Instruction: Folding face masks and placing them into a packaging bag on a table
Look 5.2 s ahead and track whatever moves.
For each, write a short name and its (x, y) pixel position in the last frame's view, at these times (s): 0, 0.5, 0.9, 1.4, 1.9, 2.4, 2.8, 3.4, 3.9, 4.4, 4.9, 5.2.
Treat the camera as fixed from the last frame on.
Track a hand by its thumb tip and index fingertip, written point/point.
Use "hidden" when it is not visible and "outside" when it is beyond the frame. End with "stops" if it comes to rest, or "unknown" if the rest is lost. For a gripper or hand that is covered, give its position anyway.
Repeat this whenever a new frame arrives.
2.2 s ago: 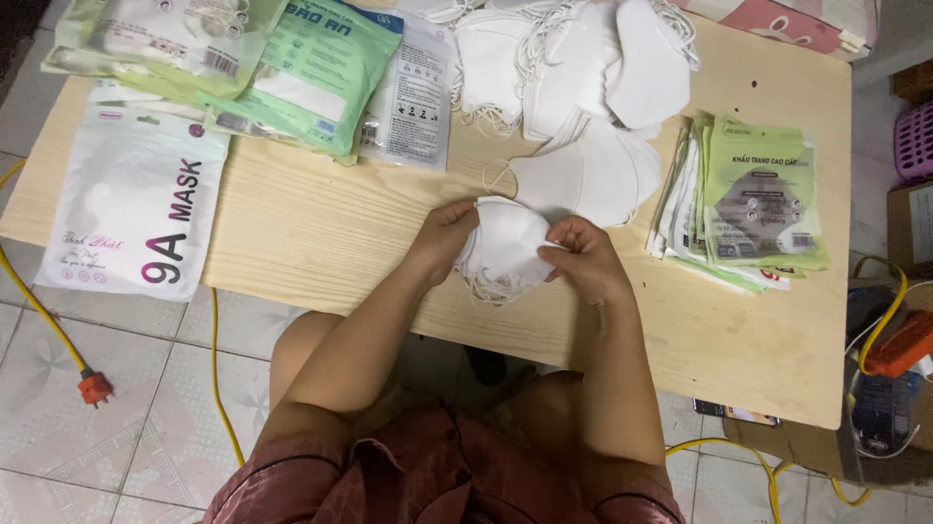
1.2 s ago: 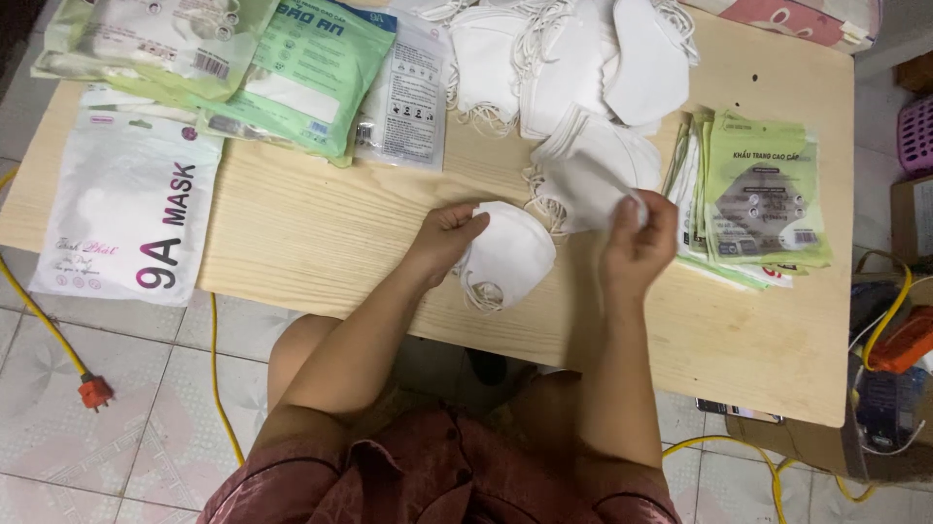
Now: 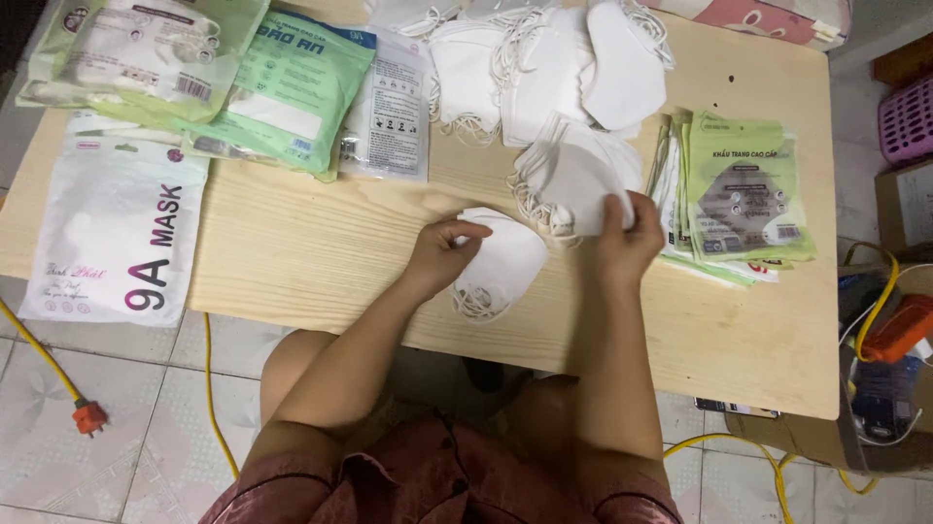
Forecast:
stack of white face masks: (499, 262) (497, 265) (497, 271) (497, 268) (493, 271) (483, 273) (487, 273) (495, 260) (493, 269) (500, 264) (498, 262) (492, 271)
white face mask: (583, 186) (502, 262) hidden hidden hidden hidden hidden hidden hidden hidden hidden hidden
white face mask: hidden (577, 174) (572, 177) (566, 178) (563, 205) (529, 247) (506, 257) hidden hidden hidden hidden hidden
white face mask: hidden hidden hidden hidden hidden hidden (571, 186) (584, 197) (517, 248) hidden hidden hidden
white face mask: hidden hidden hidden hidden hidden hidden hidden hidden (583, 172) (583, 172) (601, 175) (527, 239)
right hand: (610, 199)/(616, 197) (525, 238)/(533, 231) (585, 205)/(617, 189) (604, 199)/(614, 194) (604, 207)/(608, 207) (575, 232)/(580, 230) (549, 236)/(552, 233) (621, 202)/(622, 199) (556, 231)/(560, 225) (598, 201)/(626, 184) (637, 192)/(637, 192) (564, 231)/(568, 231)

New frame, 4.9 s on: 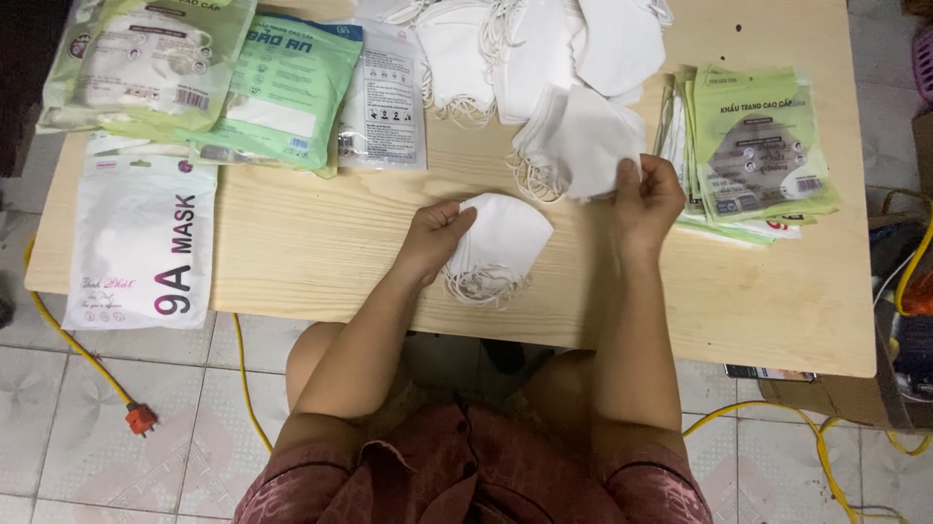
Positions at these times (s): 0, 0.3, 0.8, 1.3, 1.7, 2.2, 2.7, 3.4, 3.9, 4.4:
bunch of white face masks: (458, 58) (458, 58) (458, 58) (439, 50) (413, 20) outside (540, 171) (565, 189) (555, 169) (555, 169)
white face mask: (595, 146) (523, 218) hidden hidden hidden hidden hidden hidden hidden hidden
white face mask: hidden hidden hidden hidden hidden hidden hidden (576, 181) (588, 188) (508, 249)
left hand: (479, 209)/(486, 210) (480, 209)/(486, 208) (491, 214)/(488, 216) (478, 213)/(480, 218) (479, 218)/(476, 223) (483, 228)/(493, 218) (489, 227)/(486, 233) (474, 238)/(479, 234) (473, 232)/(480, 227) (476, 218)/(483, 220)
right hand: (634, 160)/(634, 160) (560, 207)/(565, 207) (500, 152)/(499, 127) (450, 67)/outside (438, 9)/outside outside (562, 163)/(566, 119) (580, 184)/(596, 167) (605, 181)/(626, 174) (528, 230)/(536, 222)

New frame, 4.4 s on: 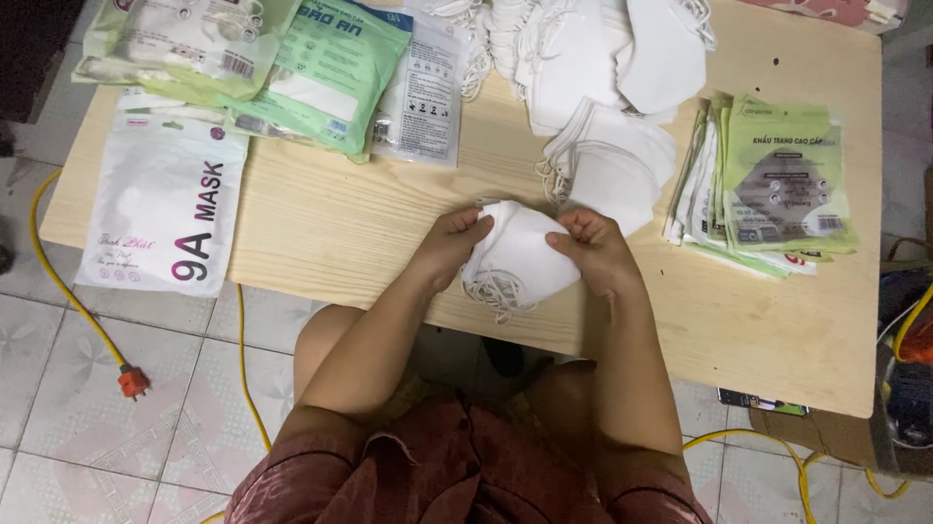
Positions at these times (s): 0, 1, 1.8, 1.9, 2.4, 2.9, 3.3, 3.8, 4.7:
white face mask: hidden hidden (598, 192) (595, 198) (537, 249) hidden hidden hidden hidden
white face mask: hidden hidden hidden hidden hidden (602, 182) (607, 184) (570, 217) (534, 246)
left hand: (497, 216)/(504, 220) (500, 216)/(508, 220) (501, 229)/(506, 210) (498, 235)/(502, 196) (509, 220)/(514, 218) (503, 226)/(506, 227) (494, 217)/(502, 217) (489, 213)/(501, 214) (498, 212)/(508, 213)
right hand: (547, 234)/(555, 227) (539, 237)/(542, 233) (607, 207)/(641, 177) (614, 198)/(633, 183) (557, 230)/(561, 220) (613, 192)/(655, 164) (618, 196)/(644, 183) (597, 197)/(607, 191) (617, 197)/(664, 165)

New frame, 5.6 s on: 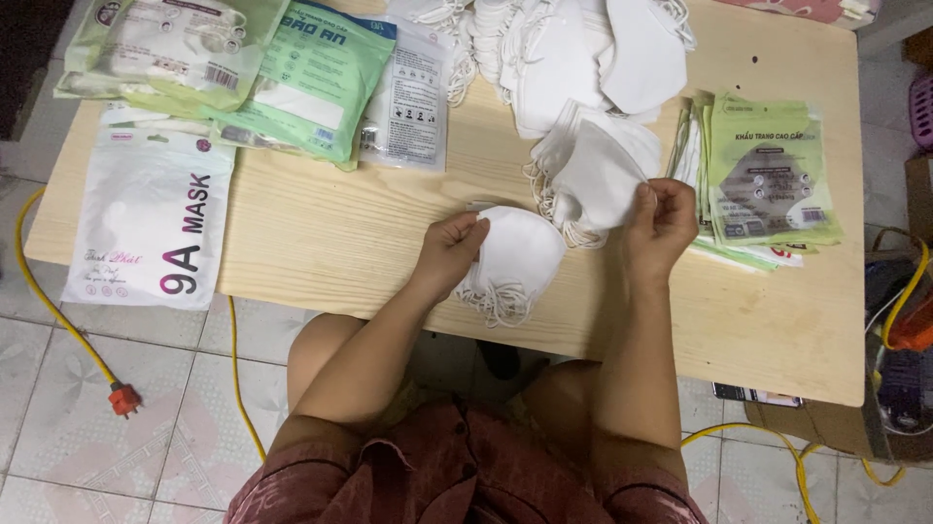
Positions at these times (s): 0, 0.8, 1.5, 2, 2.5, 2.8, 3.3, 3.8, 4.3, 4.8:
white face mask: (601, 178) (521, 251) hidden hidden hidden hidden hidden hidden hidden hidden
white face mask: hidden (585, 180) (588, 203) (573, 218) (522, 244) (523, 244) hidden hidden hidden hidden
white face mask: hidden hidden hidden hidden hidden hidden (587, 178) (562, 228) (522, 248) hidden
right hand: (649, 184)/(653, 184) (596, 191)/(621, 171) (606, 199)/(622, 196) (582, 215)/(587, 203) (535, 229)/(548, 224) (571, 201)/(581, 202) (598, 199)/(625, 179) (578, 205)/(585, 201) (553, 209)/(559, 203) (598, 198)/(634, 167)

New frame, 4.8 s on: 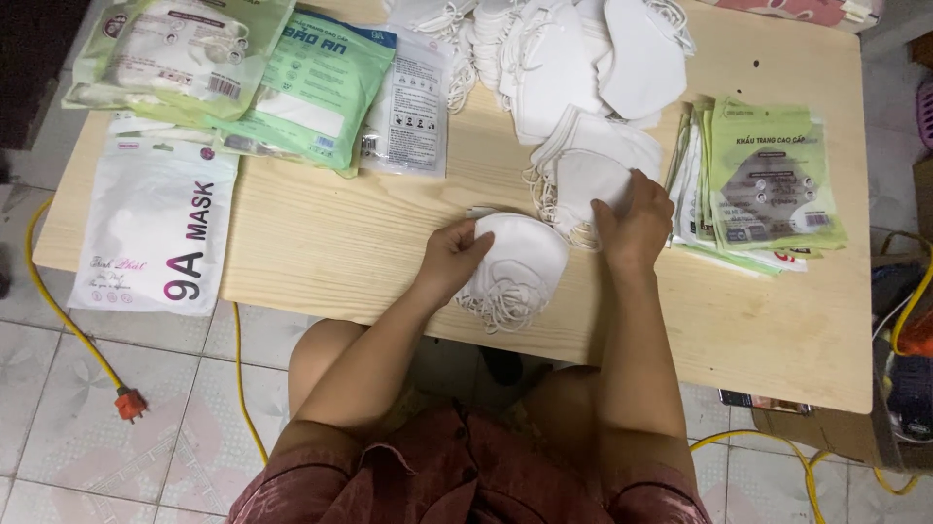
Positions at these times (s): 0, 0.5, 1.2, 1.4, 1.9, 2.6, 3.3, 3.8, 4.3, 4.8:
stack of white face masks: (516, 266) (517, 264) (515, 269) (514, 269) (506, 277) (511, 284) (595, 217) (614, 195) (606, 190) (606, 190)
white face mask: (589, 183) (600, 192) (518, 253) (518, 253) (545, 238) (517, 239) (467, 206) (516, 259) (501, 255) (514, 255)
left hand: (480, 237)/(484, 229) (488, 241)/(498, 226) (493, 227)/(502, 228) (482, 226)/(493, 228) (482, 213)/(499, 228) (476, 217)/(482, 209) (411, 195)/(419, 198) (489, 230)/(496, 229) (483, 224)/(494, 221) (484, 224)/(494, 225)
right hand: (598, 204)/(635, 173) (626, 193)/(639, 189) (546, 221)/(545, 221) (543, 224)/(547, 221) (587, 208)/(583, 208) (574, 205)/(563, 210) (562, 224)/(589, 178) (591, 196)/(608, 179) (542, 233)/(547, 234) (570, 206)/(574, 204)

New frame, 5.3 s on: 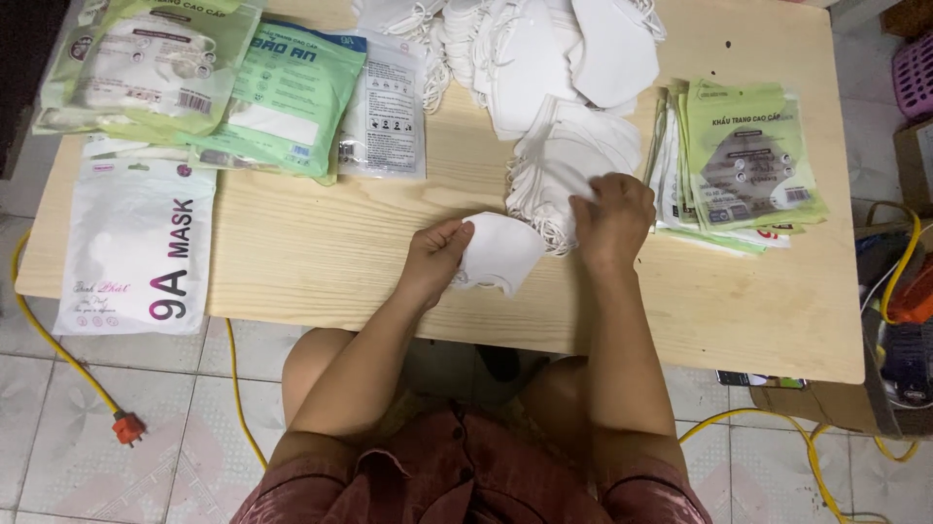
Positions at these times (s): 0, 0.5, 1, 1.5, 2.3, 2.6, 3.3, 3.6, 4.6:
white face mask: (571, 183) (519, 237) (493, 241) hidden hidden hidden hidden hidden hidden
white face mask: hidden hidden hidden (566, 184) (571, 187) (541, 222) (498, 244) stops
left hand: (471, 225)/(482, 224) (463, 220)/(475, 221) (449, 216)/(466, 220) (467, 221)/(477, 217) (463, 220)/(472, 217) (462, 223)/(471, 217) (458, 215)/(471, 216) (460, 215)/(474, 211) (466, 218)/(477, 217)
right hand: (574, 200)/(594, 184) (528, 229)/(537, 203) (499, 233)/(508, 219) (579, 185)/(615, 161) (613, 180)/(615, 182) (567, 199)/(579, 189) (518, 226)/(525, 220) (563, 194)/(566, 194) (586, 195)/(604, 175)

